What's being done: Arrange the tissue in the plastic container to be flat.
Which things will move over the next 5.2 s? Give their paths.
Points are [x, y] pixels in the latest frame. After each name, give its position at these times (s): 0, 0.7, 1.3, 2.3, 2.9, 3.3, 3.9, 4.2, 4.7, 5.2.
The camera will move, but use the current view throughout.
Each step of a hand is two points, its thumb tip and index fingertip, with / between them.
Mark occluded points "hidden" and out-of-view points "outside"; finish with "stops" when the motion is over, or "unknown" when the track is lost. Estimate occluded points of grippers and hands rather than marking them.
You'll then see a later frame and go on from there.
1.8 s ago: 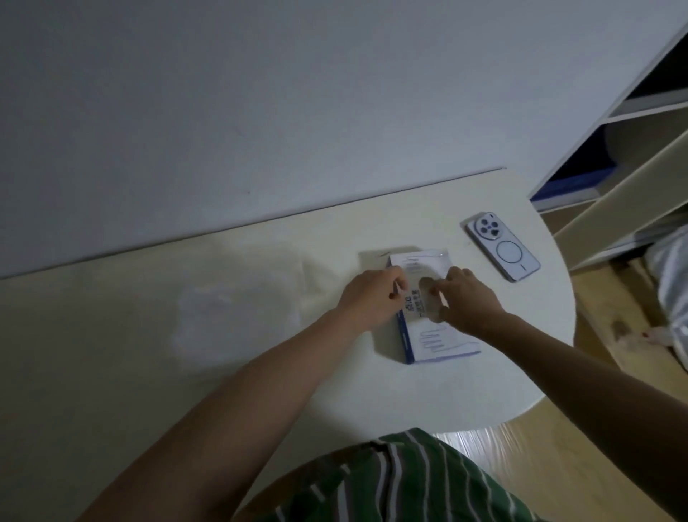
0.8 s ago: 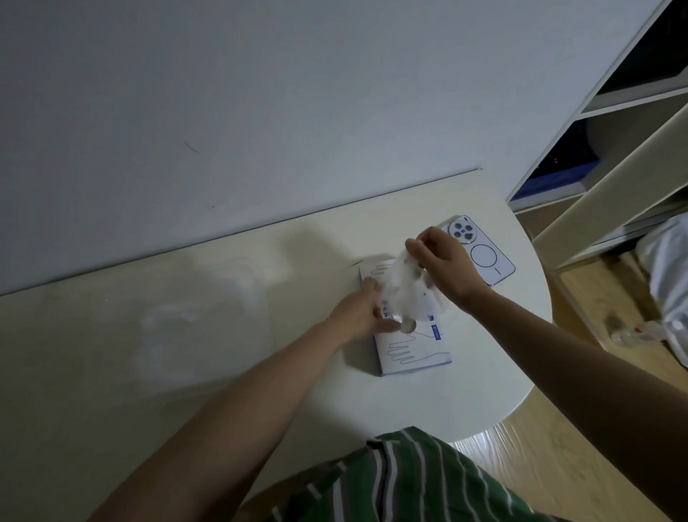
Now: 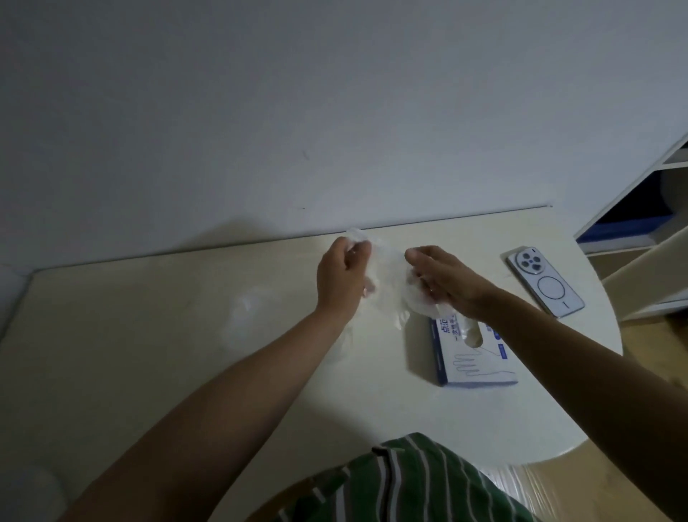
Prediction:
white and blue cardboard dispenser box: [470, 339] [470, 339] [470, 339] [470, 339] [470, 339] [467, 331] [463, 332] [461, 322] stops
thin translucent plastic glove: [391, 280] [287, 301] [289, 314] [288, 320] hidden hidden hidden hidden hidden hidden
thin translucent plastic glove: hidden hidden hidden hidden hidden [458, 325] [473, 299] [470, 287] [401, 263] [310, 297]
left hand: [364, 241]/[359, 261] [237, 285]/[238, 294] [264, 314]/[274, 300] [268, 318]/[261, 297] [445, 321]/[441, 319] [461, 331]/[448, 313] [459, 337]/[444, 309] [461, 285]/[445, 276] [371, 242]/[370, 254] [271, 267]/[270, 278]
right hand: [403, 260]/[403, 266] [309, 247]/[311, 231] [290, 343]/[279, 305] [298, 321]/[295, 297] [471, 317]/[465, 313] [466, 334]/[472, 323] [489, 265]/[488, 275] [492, 258]/[503, 280] [426, 268]/[427, 281] [329, 292]/[336, 295]

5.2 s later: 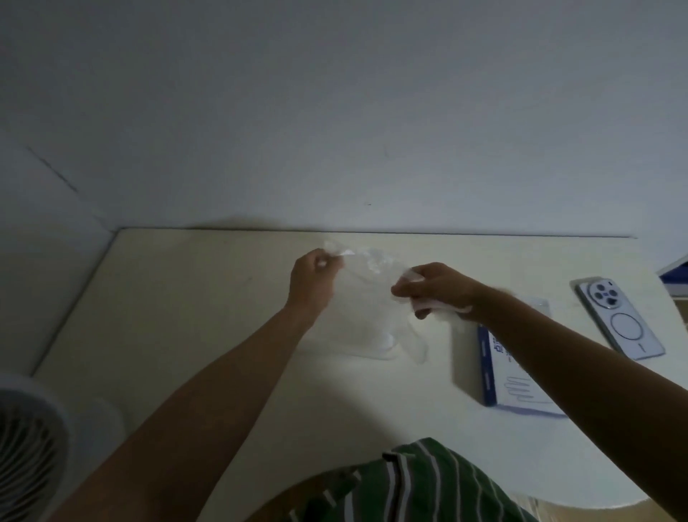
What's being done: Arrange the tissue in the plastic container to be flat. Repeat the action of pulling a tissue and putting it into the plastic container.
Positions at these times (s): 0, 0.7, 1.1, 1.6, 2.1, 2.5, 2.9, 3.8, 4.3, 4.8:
thin translucent plastic glove: [374, 293] [341, 302] [343, 303] [338, 310] [342, 313] [338, 315] hidden hidden hidden hidden
thin translucent plastic glove: hidden hidden hidden hidden hidden hidden hidden [518, 354] [541, 333] [545, 331]
left hand: [339, 257]/[339, 268] [296, 280]/[293, 274] [313, 294]/[319, 286] [326, 332]/[309, 280] [335, 324]/[323, 291] [322, 334]/[311, 294] [376, 264]/[373, 255] [515, 367]/[500, 335] [514, 365]/[499, 336] [524, 294]/[518, 292]
right hand: [394, 292]/[399, 296] [345, 309]/[329, 305] [347, 340]/[329, 293] [358, 338]/[350, 293] [353, 331]/[351, 285] [348, 338]/[347, 289] [419, 272]/[411, 270] [523, 344]/[525, 346] [558, 298]/[560, 310] [551, 296]/[560, 319]

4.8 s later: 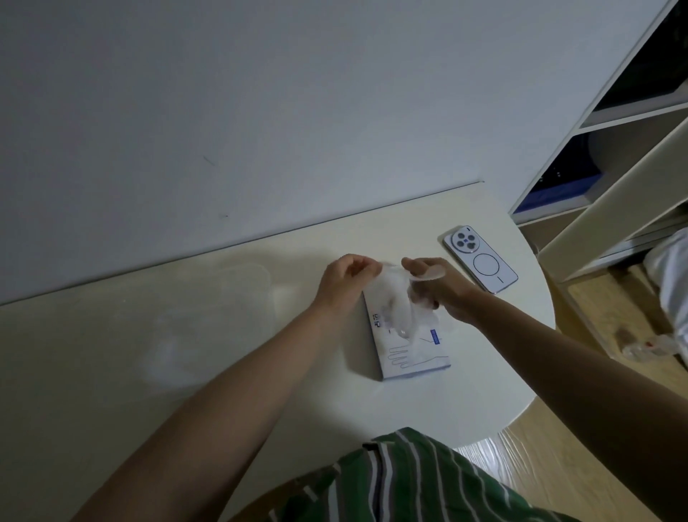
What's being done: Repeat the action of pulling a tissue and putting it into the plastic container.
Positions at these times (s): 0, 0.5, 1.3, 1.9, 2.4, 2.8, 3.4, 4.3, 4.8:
thin translucent plastic glove: [403, 298] [344, 283] [223, 327] [219, 330] [222, 341] [219, 340] hidden hidden hidden
thin translucent plastic glove: hidden hidden hidden [404, 315] [404, 315] [404, 315] [404, 315] [410, 303] [378, 293]
left hand: [378, 268]/[374, 267] [318, 274]/[308, 258] [143, 294]/[144, 300] [190, 332]/[196, 318] [214, 376]/[188, 319] [211, 374]/[189, 320] [301, 274]/[301, 270] [419, 328]/[387, 301] [355, 282]/[371, 281]
right hand: [401, 263]/[411, 283] [350, 256]/[343, 266] [233, 263]/[226, 251] [217, 358]/[205, 319] [248, 359]/[231, 305] [246, 358]/[231, 310] [349, 277]/[347, 280] [411, 278]/[412, 285] [407, 311]/[393, 304]

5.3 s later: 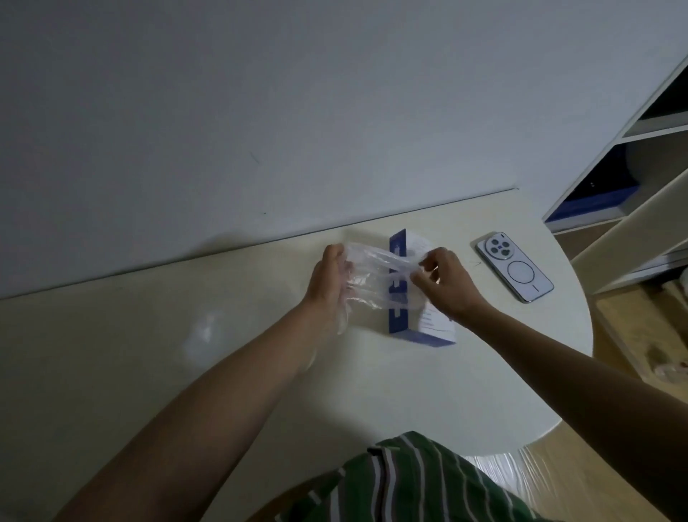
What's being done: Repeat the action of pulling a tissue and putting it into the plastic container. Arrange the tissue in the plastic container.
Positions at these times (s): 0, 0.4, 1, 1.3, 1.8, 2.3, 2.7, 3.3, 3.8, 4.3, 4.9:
white and blue cardboard dispenser box: [419, 291] [402, 284] [402, 284] [402, 284] [402, 284] [402, 284] [402, 284] [402, 284] [399, 290] [389, 317] [390, 321]
thin translucent plastic glove: [375, 280] [325, 304] [260, 316] [246, 321] [256, 328] [255, 327] [255, 333] hidden hidden hidden hidden
left hand: [343, 250]/[363, 261] [296, 249]/[324, 275] [205, 273]/[228, 288] [193, 296]/[208, 300] [185, 296]/[190, 310] [226, 330]/[234, 309] [244, 367]/[225, 311] [223, 330]/[223, 325] [346, 270]/[346, 272] [378, 319]/[363, 290] [375, 323]/[367, 298]
right hand: [410, 270]/[420, 263] [336, 277]/[340, 287] [267, 267]/[275, 297] [263, 268]/[266, 288] [231, 278]/[214, 281] [256, 355]/[247, 309] [278, 353]/[265, 303] [251, 319]/[246, 308] [392, 305]/[395, 280] [386, 318]/[387, 301] [396, 247]/[400, 266]

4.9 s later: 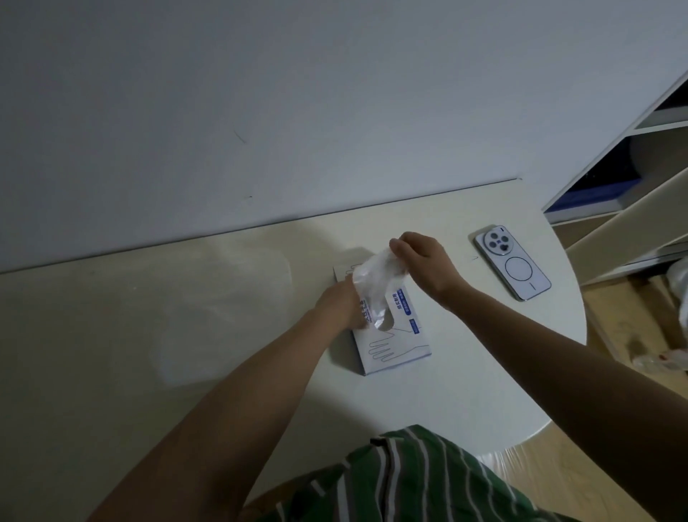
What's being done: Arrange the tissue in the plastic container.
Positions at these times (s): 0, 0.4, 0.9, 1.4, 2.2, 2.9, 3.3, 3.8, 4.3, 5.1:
thin translucent plastic glove: [377, 282] [398, 292] [285, 301] [229, 326] [233, 329] [229, 332] hidden hidden hidden hidden
thin translucent plastic glove: hidden hidden hidden hidden hidden hidden hidden [372, 311] [378, 284] [356, 270]
left hand: [366, 320]/[359, 292] [372, 275]/[360, 252] [229, 262]/[242, 282] [167, 292]/[170, 303] [227, 369]/[206, 310] [207, 332]/[202, 312] [321, 265]/[322, 268] [369, 318]/[364, 314] [370, 314]/[364, 313] [309, 218]/[328, 228]
right hand: [393, 242]/[396, 262] [395, 245]/[387, 276] [309, 289]/[314, 296] [224, 309]/[209, 310] [269, 348]/[251, 306] [232, 332]/[233, 309] [345, 273]/[344, 277] [380, 316]/[388, 308] [390, 247]/[392, 262] [376, 269]/[381, 284]

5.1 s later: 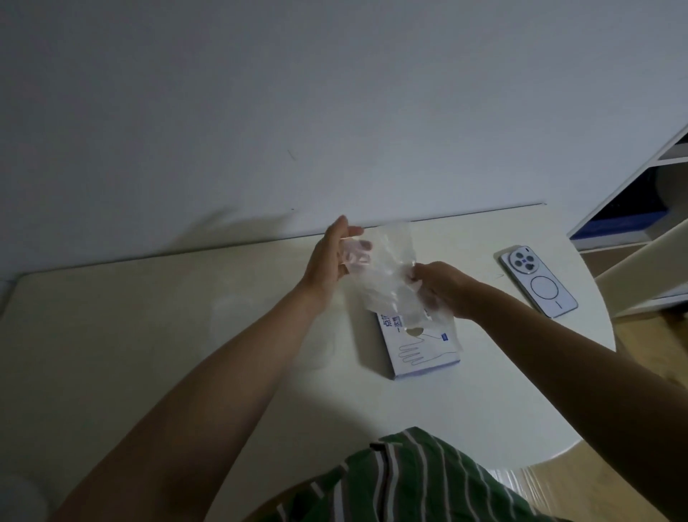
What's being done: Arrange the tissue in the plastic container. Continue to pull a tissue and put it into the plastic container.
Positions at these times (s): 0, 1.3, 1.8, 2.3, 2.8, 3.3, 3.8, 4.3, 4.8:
thin translucent plastic glove: [390, 274] [264, 317] [269, 329] [268, 332] hidden hidden hidden hidden hidden
thin translucent plastic glove: hidden hidden hidden hidden hidden hidden [403, 326] [417, 312] [420, 295]
left hand: [352, 225]/[367, 236] [211, 304]/[210, 294] [252, 359]/[241, 302] [244, 352]/[242, 302] [252, 298]/[249, 284] [402, 315]/[397, 315] [409, 333]/[393, 312] [410, 338]/[398, 315] [415, 292]/[392, 264]
right hand: [409, 276]/[413, 290] [279, 341]/[266, 310] [297, 338]/[280, 294] [293, 343]/[287, 294] [276, 309]/[271, 299] [412, 317]/[414, 318] [410, 323]/[413, 317] [420, 274]/[419, 285] [434, 274]/[427, 288]

